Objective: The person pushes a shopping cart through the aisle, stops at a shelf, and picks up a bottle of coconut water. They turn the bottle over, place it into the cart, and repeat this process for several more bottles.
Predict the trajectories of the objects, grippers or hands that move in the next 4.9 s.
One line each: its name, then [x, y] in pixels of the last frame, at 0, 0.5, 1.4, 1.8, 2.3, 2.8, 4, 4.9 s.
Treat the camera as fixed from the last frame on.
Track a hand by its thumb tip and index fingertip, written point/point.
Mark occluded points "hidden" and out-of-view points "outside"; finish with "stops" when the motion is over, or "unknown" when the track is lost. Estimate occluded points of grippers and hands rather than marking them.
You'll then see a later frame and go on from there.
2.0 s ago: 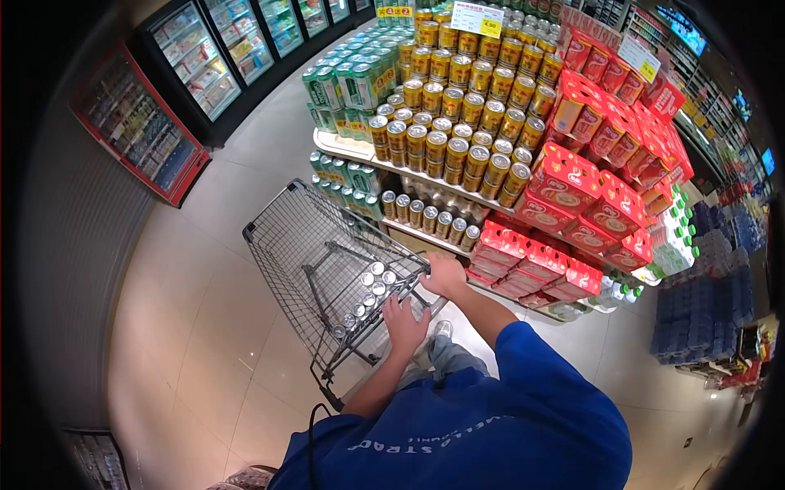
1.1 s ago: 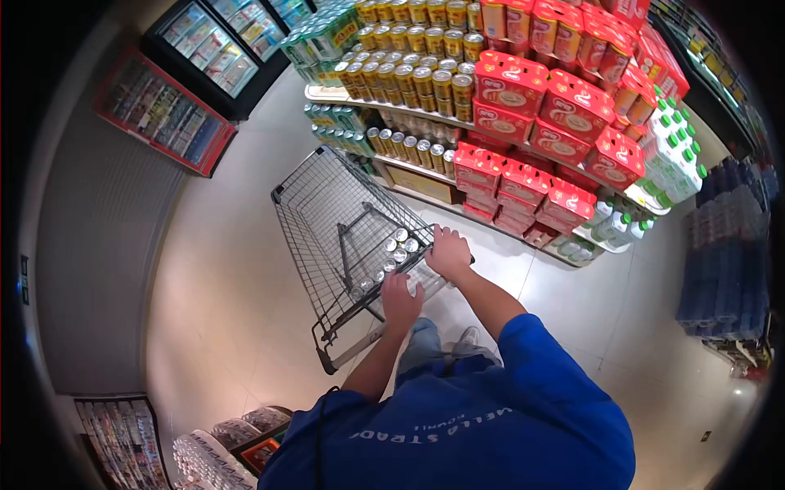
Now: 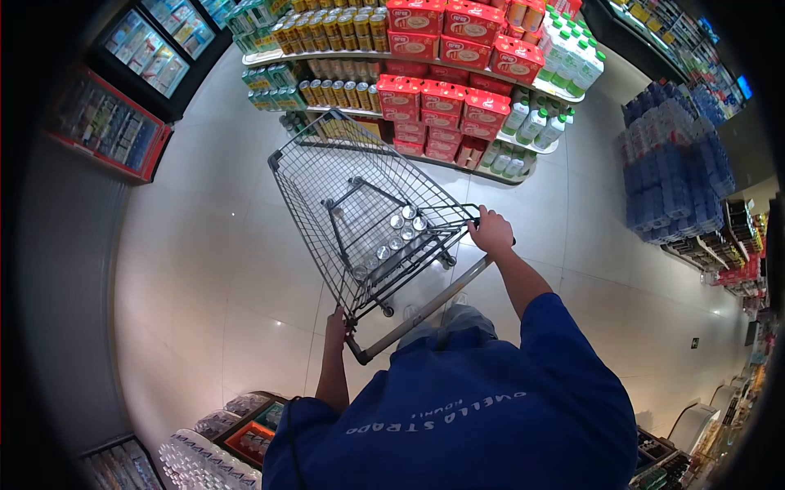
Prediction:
wire shopping cart: [365, 223] [416, 236] [496, 253] [528, 255] [549, 252] [572, 246] [599, 198] [620, 169]
left hand: [339, 308]/[341, 315] [367, 316]/[372, 323] [416, 317]/[405, 323] [444, 309]/[436, 314] [488, 272]/[475, 248] [526, 238]/[503, 238] [564, 187]/[561, 192] [594, 167]/[591, 170]
right hand: [471, 225]/[484, 214] [511, 243]/[523, 239] [568, 297]/[580, 288] [586, 312]/[595, 316] [584, 304]/[593, 300] [602, 289]/[606, 290] [630, 239]/[632, 243] [651, 198]/[653, 200]

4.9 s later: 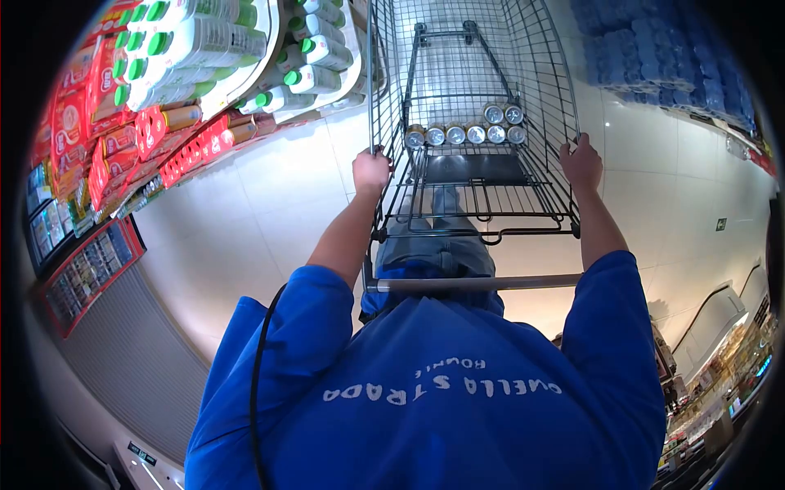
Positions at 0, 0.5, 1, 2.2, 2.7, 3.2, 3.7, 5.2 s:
wire shopping cart: [464, 108] [468, 73] [462, 37] [459, 9] outside outside outside outside
green-capped coconut water bottle: [206, 47] [206, 47] [206, 47] [206, 47] [206, 47] [206, 47] [199, 48] [162, 56]
left hand: [379, 152]/[384, 150] [384, 115]/[390, 111] [379, 72]/[385, 75] [381, 42]/[383, 46] [383, 20]/[378, 27] outside/[262, 8] [218, 18]/[186, 74] [130, 69]/[184, 8]
right hand: [569, 143]/[578, 140] [581, 103]/[586, 100] [577, 66]/[581, 64] [571, 29]/[578, 27] [565, 11]/[573, 12] outside outside [123, 21]/[147, 19]

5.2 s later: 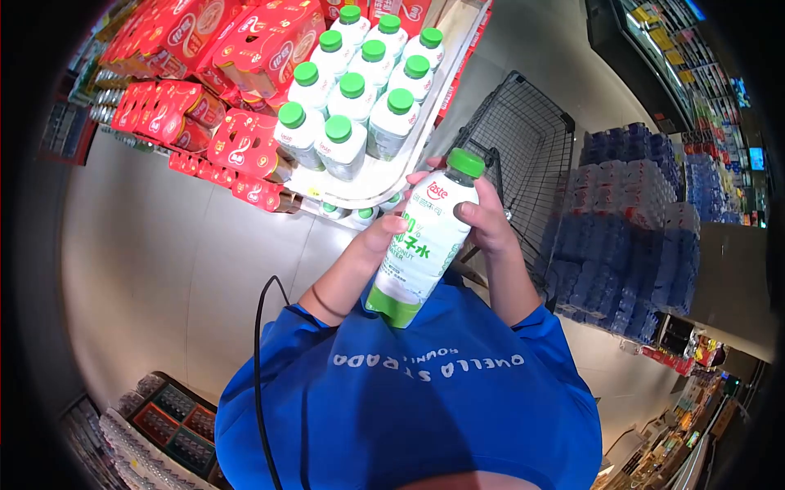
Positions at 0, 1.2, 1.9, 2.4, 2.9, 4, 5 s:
green-capped coconut water bottle: [423, 243] [511, 239] [502, 191] [489, 200] [490, 195] hidden hidden
green-capped coconut water bottle: [342, 147] [342, 147] [342, 147] [342, 147] [342, 147] [325, 156] [422, 212]
left hand: [402, 223]/[452, 204] [484, 176]/[495, 197] [484, 234]/[479, 217] [488, 233]/[478, 217] [488, 235]/[476, 219] [350, 206]/[360, 204] [362, 196]/[397, 204]
right hand: [461, 199]/[430, 161] [551, 271]/[566, 259] [505, 193]/[513, 193] [492, 198]/[500, 197] [492, 196]/[504, 197] [315, 140]/[335, 119] [477, 165]/[483, 174]

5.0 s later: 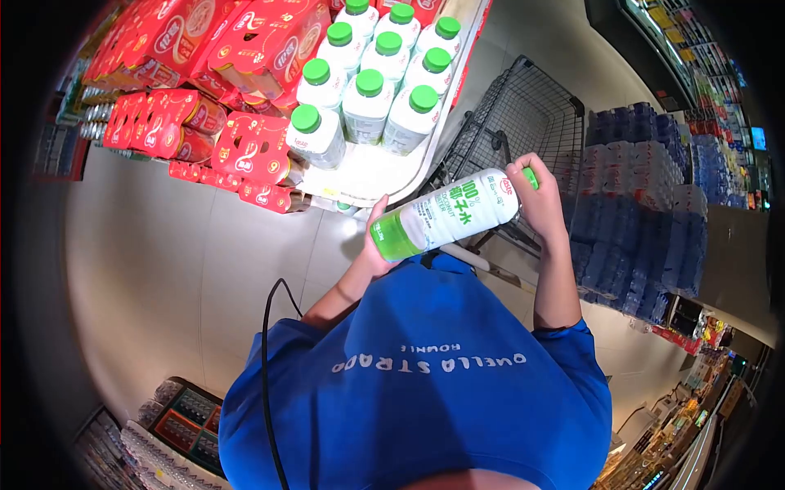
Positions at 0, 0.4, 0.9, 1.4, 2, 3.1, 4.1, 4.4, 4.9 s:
wire shopping cart: [521, 147] [521, 147] [543, 158] [535, 155] [539, 151] [505, 139] [522, 141] stops
green-capped coconut water bottle: [449, 213] [478, 224] [518, 193] [486, 173] [482, 175] hidden [487, 177] stops
green-capped coconut water bottle: [316, 136] [316, 136] [316, 136] [316, 136] [316, 136] [304, 147] [396, 195] [423, 221] [486, 241]
left hand: [384, 198]/[421, 204] [429, 175]/[453, 167] [491, 156]/[483, 153] [463, 205]/[447, 183] [465, 205]/[451, 185] [395, 211]/[394, 207] [330, 198]/[374, 188] [331, 206]/[403, 197] [441, 168]/[485, 210]
right hand: [508, 168]/[514, 176] [536, 258]/[524, 231] [551, 236]/[540, 218] [487, 174]/[487, 177] [482, 170]/[479, 173] [289, 144]/[302, 107] [435, 115]/[444, 124] [496, 172]/[497, 179] [520, 293]/[488, 263]

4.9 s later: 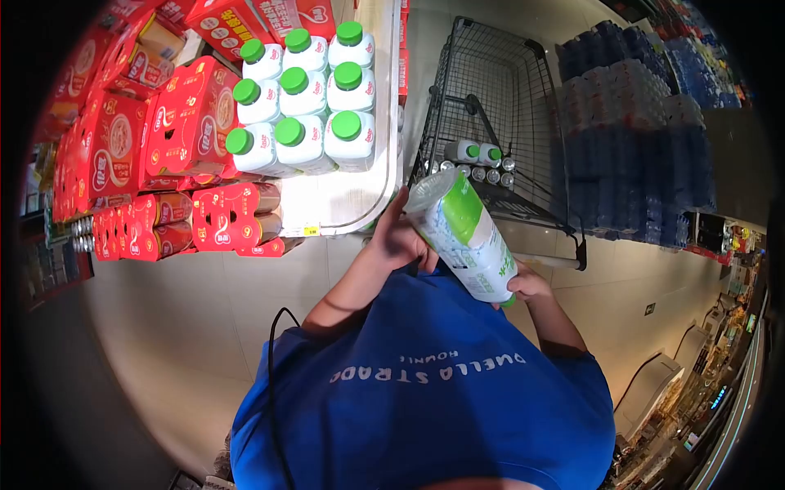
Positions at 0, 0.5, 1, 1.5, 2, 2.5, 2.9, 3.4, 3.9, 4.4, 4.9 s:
wire shopping cart: [493, 132] [515, 116] [520, 101] [516, 99] [496, 114] [465, 132] [449, 155] [449, 155] [449, 155] [449, 155] [530, 117]
green-capped coconut water bottle: [466, 239] [478, 141] [439, 153] [442, 147] hidden hidden hidden hidden [445, 148] stops
green-capped coconut water bottle: [351, 140] [351, 140] [351, 140] [351, 140] [351, 140] [344, 161] [378, 202] [411, 228] [417, 243] [482, 202] [523, 141]
left hand: [392, 186]/[451, 214] [450, 209]/[432, 186] [450, 208]/[436, 191] [447, 211]/[433, 197] [445, 212]/[430, 196] [404, 224]/[397, 214] [338, 222]/[358, 203] [341, 238]/[382, 236] [318, 235]/[383, 220] [448, 185]/[463, 180] [477, 216]/[465, 194]
right hand: [512, 286]/[476, 259] [488, 144]/[480, 157] [440, 138]/[433, 149] [443, 136]/[440, 147] [404, 113]/[402, 90] [328, 159]/[341, 140] [343, 186]/[377, 180] [446, 178]/[463, 187] [477, 250]/[468, 216] [511, 248]/[496, 222] [530, 134]/[523, 146]

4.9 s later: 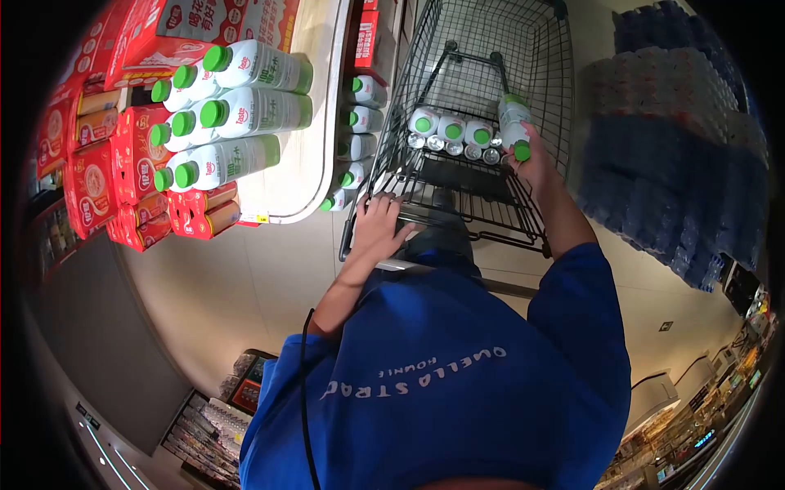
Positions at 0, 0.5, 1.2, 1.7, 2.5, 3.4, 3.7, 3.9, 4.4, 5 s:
wire shopping cart: [472, 113] [488, 100] [499, 114] [441, 134] [364, 132] [364, 132] [364, 132] [364, 132] [364, 132] [491, 101]
green-capped coconut water bottle: [228, 162] [228, 162] [228, 162] [228, 162] [228, 186] [340, 204] [335, 216] [342, 232] [421, 199] [491, 110]
left hand: [412, 224]/[400, 198] [410, 221]/[404, 194] [410, 223]/[405, 197] [404, 231]/[395, 200] [288, 222]/[293, 212] [282, 225]/[312, 225] [245, 230]/[274, 224] [248, 225]/[285, 208] [341, 152]/[397, 162] [430, 210]/[424, 205]
right hand: [522, 119]/[514, 131] [523, 116]/[518, 125] [529, 119]/[525, 121] [463, 106]/[492, 86] [187, 217]/[186, 201] [279, 184]/[306, 184] [336, 213]/[354, 222] [365, 266]/[364, 235] [431, 274]/[439, 227] [491, 99]/[490, 109]

